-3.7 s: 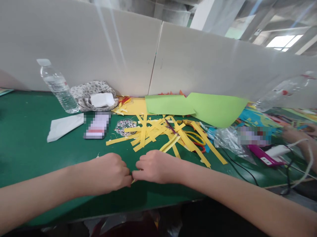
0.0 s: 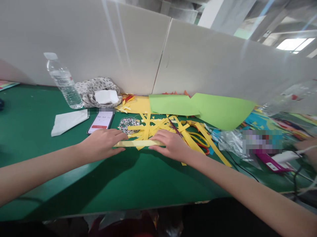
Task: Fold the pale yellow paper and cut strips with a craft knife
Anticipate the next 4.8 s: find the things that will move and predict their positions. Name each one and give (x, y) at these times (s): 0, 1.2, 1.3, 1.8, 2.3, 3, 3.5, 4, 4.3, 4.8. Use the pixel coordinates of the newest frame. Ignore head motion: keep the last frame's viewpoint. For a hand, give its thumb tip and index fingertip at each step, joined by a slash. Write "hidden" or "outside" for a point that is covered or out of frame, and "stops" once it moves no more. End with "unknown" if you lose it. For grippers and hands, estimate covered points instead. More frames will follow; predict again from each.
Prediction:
pale yellow paper sheet: (139, 144) (139, 150) (139, 150) (138, 150) (137, 158) (138, 157) (140, 144) (140, 142) (141, 141) (143, 140)
left hand: (124, 146)/(125, 140) (131, 153)/(128, 152) (131, 154)/(128, 152) (120, 153)/(134, 150) (131, 153)/(130, 161) (129, 158)/(130, 164) (121, 146)/(122, 150) (117, 144)/(122, 147) (119, 143)/(121, 146) (125, 139)/(117, 146)
right hand: (151, 147)/(151, 142) (149, 143)/(151, 148) (149, 144)/(151, 148) (158, 145)/(150, 146) (147, 153)/(142, 154) (141, 159)/(146, 161) (153, 144)/(159, 146) (153, 142)/(161, 146) (156, 141)/(164, 145) (163, 140)/(167, 147)

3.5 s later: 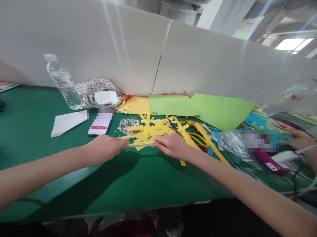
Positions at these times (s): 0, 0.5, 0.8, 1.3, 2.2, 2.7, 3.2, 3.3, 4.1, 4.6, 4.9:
pale yellow paper sheet: (139, 144) (139, 142) (140, 142) (142, 140) (137, 146) (135, 150) (135, 152) (135, 152) (137, 157) stops
left hand: (121, 146)/(121, 150) (117, 144)/(121, 147) (118, 144)/(121, 147) (124, 139)/(117, 147) (133, 148)/(130, 142) (139, 149)/(135, 138) (138, 147)/(134, 137) (138, 147)/(134, 137) (137, 148)/(137, 140) (134, 144)/(131, 140) (136, 151)/(135, 143)
right hand: (153, 144)/(158, 146) (153, 142)/(160, 146) (155, 141)/(163, 146) (162, 140)/(166, 147) (149, 151)/(148, 149) (133, 155)/(134, 153) (135, 155)/(134, 153) (135, 155)/(133, 153) (135, 157)/(138, 158) (137, 149)/(144, 153) (136, 151)/(143, 154)

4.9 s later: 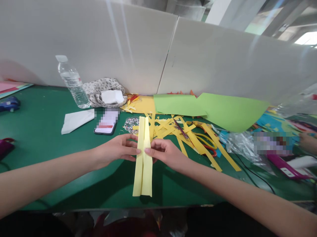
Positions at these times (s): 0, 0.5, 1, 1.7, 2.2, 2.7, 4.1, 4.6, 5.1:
pale yellow paper sheet: (144, 155) (136, 153) (135, 152) (138, 152) (135, 154) (141, 146) (147, 150) (129, 117) (133, 123)
left hand: (143, 150)/(141, 142) (141, 164)/(149, 154) (135, 155)/(138, 139) (140, 146)/(146, 142) (145, 156)/(146, 145) (140, 140)/(139, 139) (152, 164)/(153, 151) (116, 114)/(115, 113) (134, 128)/(135, 125)
right hand: (144, 150)/(150, 154) (141, 153)/(145, 162) (140, 157)/(145, 163) (146, 147)/(151, 155) (145, 149)/(151, 157) (155, 145)/(161, 153) (146, 158)/(146, 146) (179, 125)/(179, 128) (183, 132)/(182, 128)

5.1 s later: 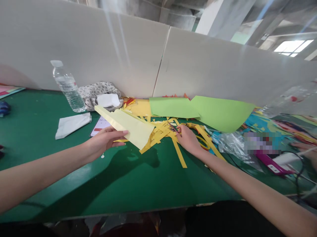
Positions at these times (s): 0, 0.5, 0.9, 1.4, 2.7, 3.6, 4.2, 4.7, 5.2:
pale yellow paper sheet: (129, 126) (125, 125) (123, 126) (136, 134) (142, 143) stops
dark red craft knife: (175, 128) (180, 124) (161, 127) (179, 124) (154, 155) (150, 156) (148, 156) (148, 149) (144, 147)
left hand: (130, 132)/(130, 128) (129, 132)/(130, 127) (135, 144)/(137, 136) (121, 153)/(126, 152) (126, 181)/(135, 170) (119, 161)/(112, 153) (121, 155)/(113, 148) (124, 157)/(119, 156) (126, 160)/(117, 165)
right hand: (178, 133)/(176, 130) (176, 123)/(175, 128) (150, 133)/(152, 138) (170, 125)/(171, 129) (154, 161)/(166, 163) (151, 158)/(160, 162) (149, 165)/(157, 160) (149, 156)/(159, 157) (144, 156)/(155, 155)

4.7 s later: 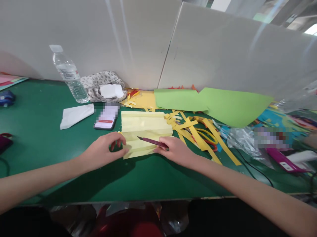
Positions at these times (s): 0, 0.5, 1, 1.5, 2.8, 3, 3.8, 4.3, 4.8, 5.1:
pale yellow paper sheet: (146, 134) (146, 133) (147, 133) (149, 134) (148, 139) (149, 137) stops
dark red craft knife: (154, 142) (150, 139) (165, 137) (179, 133) (156, 150) (156, 152) (154, 164) (165, 159) (153, 158) (150, 158)
left hand: (129, 149)/(124, 148) (131, 152)/(122, 156) (131, 153)/(120, 157) (131, 155)/(121, 157) (123, 173)/(132, 166) (123, 167)/(130, 165) (127, 165)/(120, 157) (126, 160)/(121, 156) stops
right hand: (154, 149)/(165, 150) (149, 149)/(160, 148) (164, 147)/(175, 146) (175, 145)/(187, 143) (156, 155)/(167, 159) (157, 156)/(167, 160) (157, 167)/(162, 169) (164, 159)/(172, 163) (152, 157)/(160, 161) (148, 157)/(156, 161)

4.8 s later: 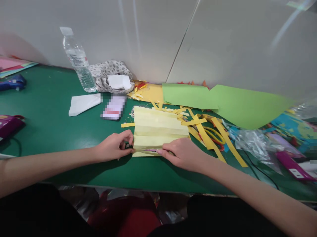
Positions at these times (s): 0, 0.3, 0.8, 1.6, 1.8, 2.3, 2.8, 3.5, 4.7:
dark red craft knife: (159, 151) (156, 151) (169, 153) (191, 154) (178, 155) (153, 152) (158, 151) (175, 154) (154, 152)
right hand: (159, 150)/(166, 156) (155, 150)/(162, 155) (171, 152)/(180, 159) (189, 154)/(202, 162) (178, 154)/(177, 154) (161, 154)/(147, 149) (160, 152)/(153, 149) (181, 155)/(172, 152) (162, 155)/(152, 153)

